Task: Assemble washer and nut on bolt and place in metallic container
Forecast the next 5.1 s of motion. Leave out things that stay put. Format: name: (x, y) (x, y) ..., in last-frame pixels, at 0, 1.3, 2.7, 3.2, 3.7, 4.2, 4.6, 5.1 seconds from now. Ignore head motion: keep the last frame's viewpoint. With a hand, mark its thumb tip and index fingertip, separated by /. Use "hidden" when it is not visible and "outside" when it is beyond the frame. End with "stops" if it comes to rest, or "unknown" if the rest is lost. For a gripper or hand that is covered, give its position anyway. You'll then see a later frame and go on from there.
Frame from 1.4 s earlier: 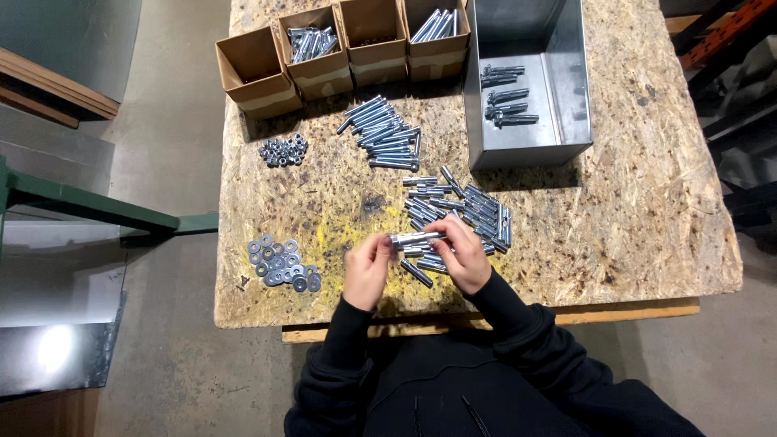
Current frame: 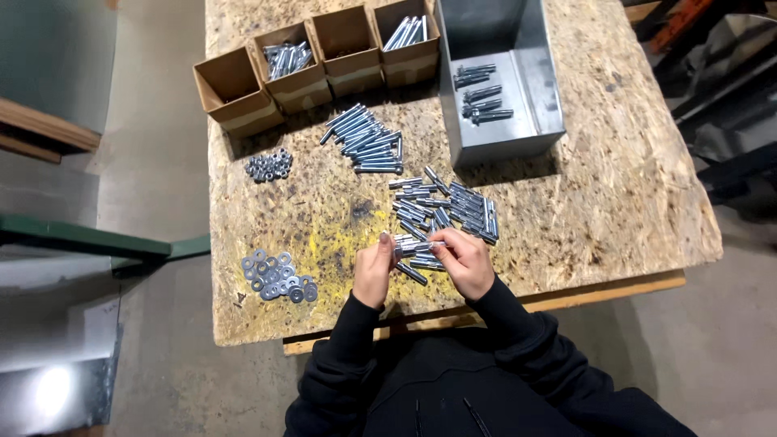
sleeved bolt with washer and nut: (416, 246) (502, 232) (467, 81) (479, 84) (479, 84) hidden hidden hidden
left hand: (382, 235)/(396, 269) (483, 225)/(472, 242) (433, 139)/(441, 158) (404, 177)/(409, 187) (360, 233)/(361, 234) (315, 285)/(317, 285) (304, 287)/(307, 291) (399, 268)/(403, 259)
right hand: (433, 242)/(428, 243) (513, 234)/(507, 228) (488, 77)/(483, 85) (506, 76)/(503, 72) (449, 172)/(444, 162) (387, 149)/(376, 132) (351, 144)/(351, 143) (432, 160)/(426, 149)

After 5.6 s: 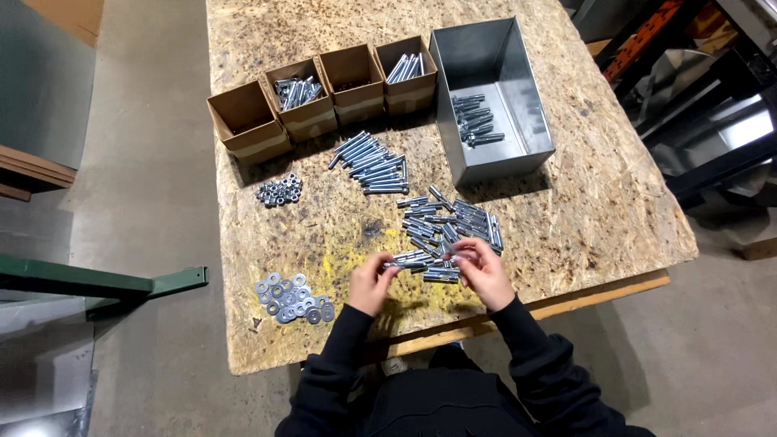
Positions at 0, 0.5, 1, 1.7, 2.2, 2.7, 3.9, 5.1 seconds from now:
steel bolt: (454, 252) (404, 262) (406, 264) (394, 257) (397, 257) (406, 257) (408, 227) (395, 244)
metal sleeve: (396, 263) (376, 267) (401, 264) hidden hidden hidden hidden hidden
flat washer: hidden hidden hidden hidden hidden (392, 256) (398, 224) (384, 242)
left hand: (400, 267)/(395, 260) (373, 271)/(369, 262) (400, 270)/(395, 257) (306, 284)/(291, 280) (300, 280)/(292, 277) (392, 257)/(386, 256) (293, 194)/(284, 191) (383, 242)/(377, 239)
right hand: (458, 260)/(454, 245) (425, 271)/(422, 262) (401, 283)/(397, 251) (399, 261)/(386, 249) (402, 262)/(392, 252) (410, 264)/(402, 253) (412, 235)/(406, 224) (404, 251)/(395, 238)

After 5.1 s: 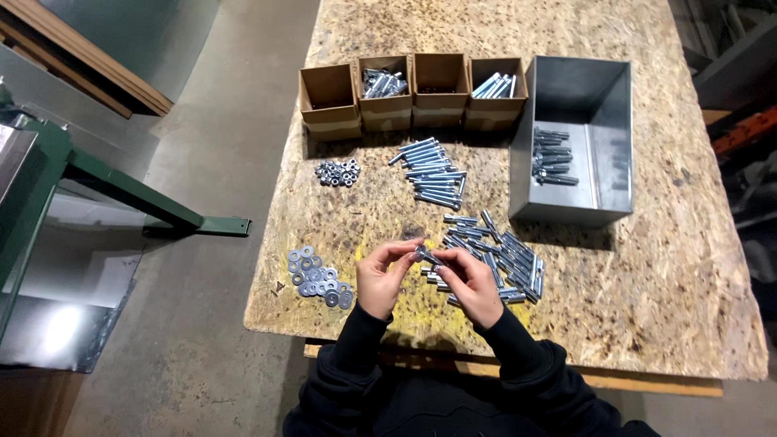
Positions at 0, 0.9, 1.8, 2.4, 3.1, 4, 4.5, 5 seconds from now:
steel bolt: (431, 259) (483, 270) (477, 274) (471, 276) (491, 283) (578, 150) (543, 122) (556, 118)
hex nut: (418, 250) (464, 261) (461, 267) hidden hidden hidden hidden hidden
left hand: (420, 253)/(416, 248) (457, 261)/(462, 247) (460, 275)/(469, 256) (459, 262)/(451, 277) (477, 269)/(472, 278) (552, 199)/(554, 211) (487, 178)/(491, 189) (483, 182)/(487, 193)
right hand: (438, 267)/(433, 252) (487, 279)/(485, 272) (482, 282)/(480, 275) (477, 282)/(474, 276) (495, 290)/(493, 274) (580, 161)/(580, 152) (557, 119)/(549, 123) (571, 123)/(565, 122)

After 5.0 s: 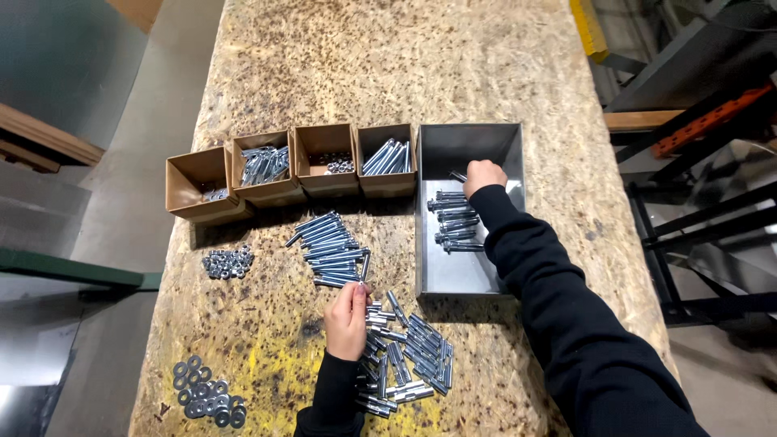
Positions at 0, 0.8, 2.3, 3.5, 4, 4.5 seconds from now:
steel bolt: hidden hidden (370, 264) (373, 253) (359, 309) (343, 384)
metal sleeve: hidden hidden (306, 337) (274, 339) (274, 346) (285, 364)
left hand: (360, 289)/(371, 296) (305, 335)/(310, 324) (292, 347)/(294, 341) (255, 354)/(265, 343) (278, 361)/(288, 339) (286, 370)/(294, 354)
right hand: (477, 181)/(474, 179) (443, 285)/(446, 274) (370, 273)/(376, 257) (387, 250)/(384, 245) (381, 318)/(380, 306) (372, 395)/(370, 384)

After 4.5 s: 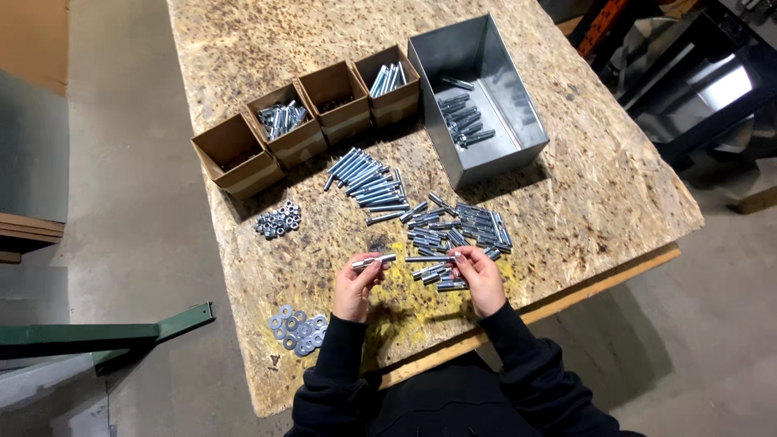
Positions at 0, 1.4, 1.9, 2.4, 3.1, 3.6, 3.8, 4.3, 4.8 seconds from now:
steel bolt: (429, 259) (381, 278) (340, 302) (334, 297) (384, 260) (401, 256) (404, 254) (398, 255) (395, 254)
metal sleeve: (375, 261) (379, 278) (340, 302) (335, 296) hidden hidden hidden hidden hidden
flat washer: hidden hidden (292, 306) (289, 307) (358, 266) (378, 261) stops
left hand: (379, 262)/(377, 253) (287, 309)/(276, 301) (298, 307)/(285, 306) (293, 302)/(286, 301) (355, 270)/(355, 258) (384, 269)/(374, 252) (389, 269)/(382, 253) (380, 262)/(374, 249) (296, 240)/(289, 234)
right hand: (458, 253)/(451, 250) (400, 273)/(393, 268) (358, 291)/(352, 286) (352, 287)/(345, 282) (406, 253)/(401, 246) (424, 250)/(417, 242) (425, 248)/(418, 241) (417, 250)/(410, 245) (413, 252)/(405, 246)

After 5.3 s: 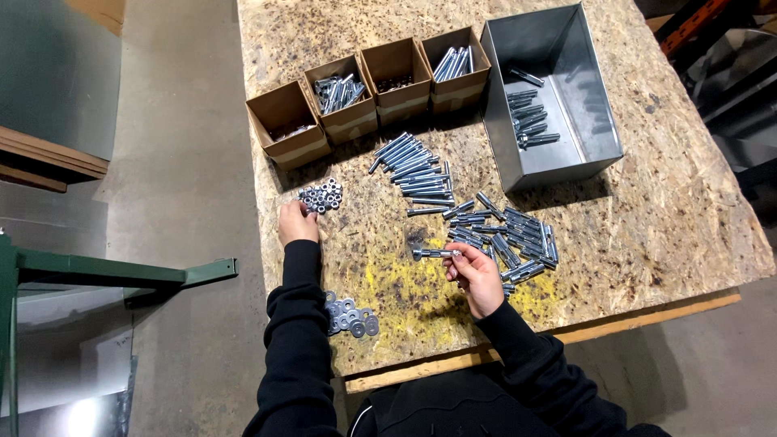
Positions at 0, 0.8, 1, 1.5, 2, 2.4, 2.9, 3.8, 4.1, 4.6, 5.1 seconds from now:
steel bolt: (436, 252) (436, 264) (437, 270) (443, 272) (436, 273) (440, 271) (436, 271) (435, 274) (435, 276) (474, 264) (549, 229)
hex nut: hidden (399, 267) (407, 272) (416, 275) (409, 276) (419, 274) (406, 272) hidden hidden hidden hidden
left hand: (314, 215)/(305, 211) (416, 275)/(404, 260) (421, 279)/(407, 265) (420, 281)/(415, 268) (414, 283)/(409, 263) (419, 291)/(421, 285) (403, 268)/(402, 265) (403, 268)/(407, 290) (401, 274)/(407, 292) (438, 257)/(440, 276) (509, 222)/(507, 243)
right hand: (456, 254)/(448, 247) (459, 264)/(452, 254) (462, 267)/(455, 258) (468, 268)/(461, 259) (459, 269)/(449, 261) (461, 268)/(451, 260) (462, 269)/(455, 259) (460, 274)/(452, 268) (460, 272)/(452, 272) (505, 265)/(492, 245) (581, 228)/(568, 219)

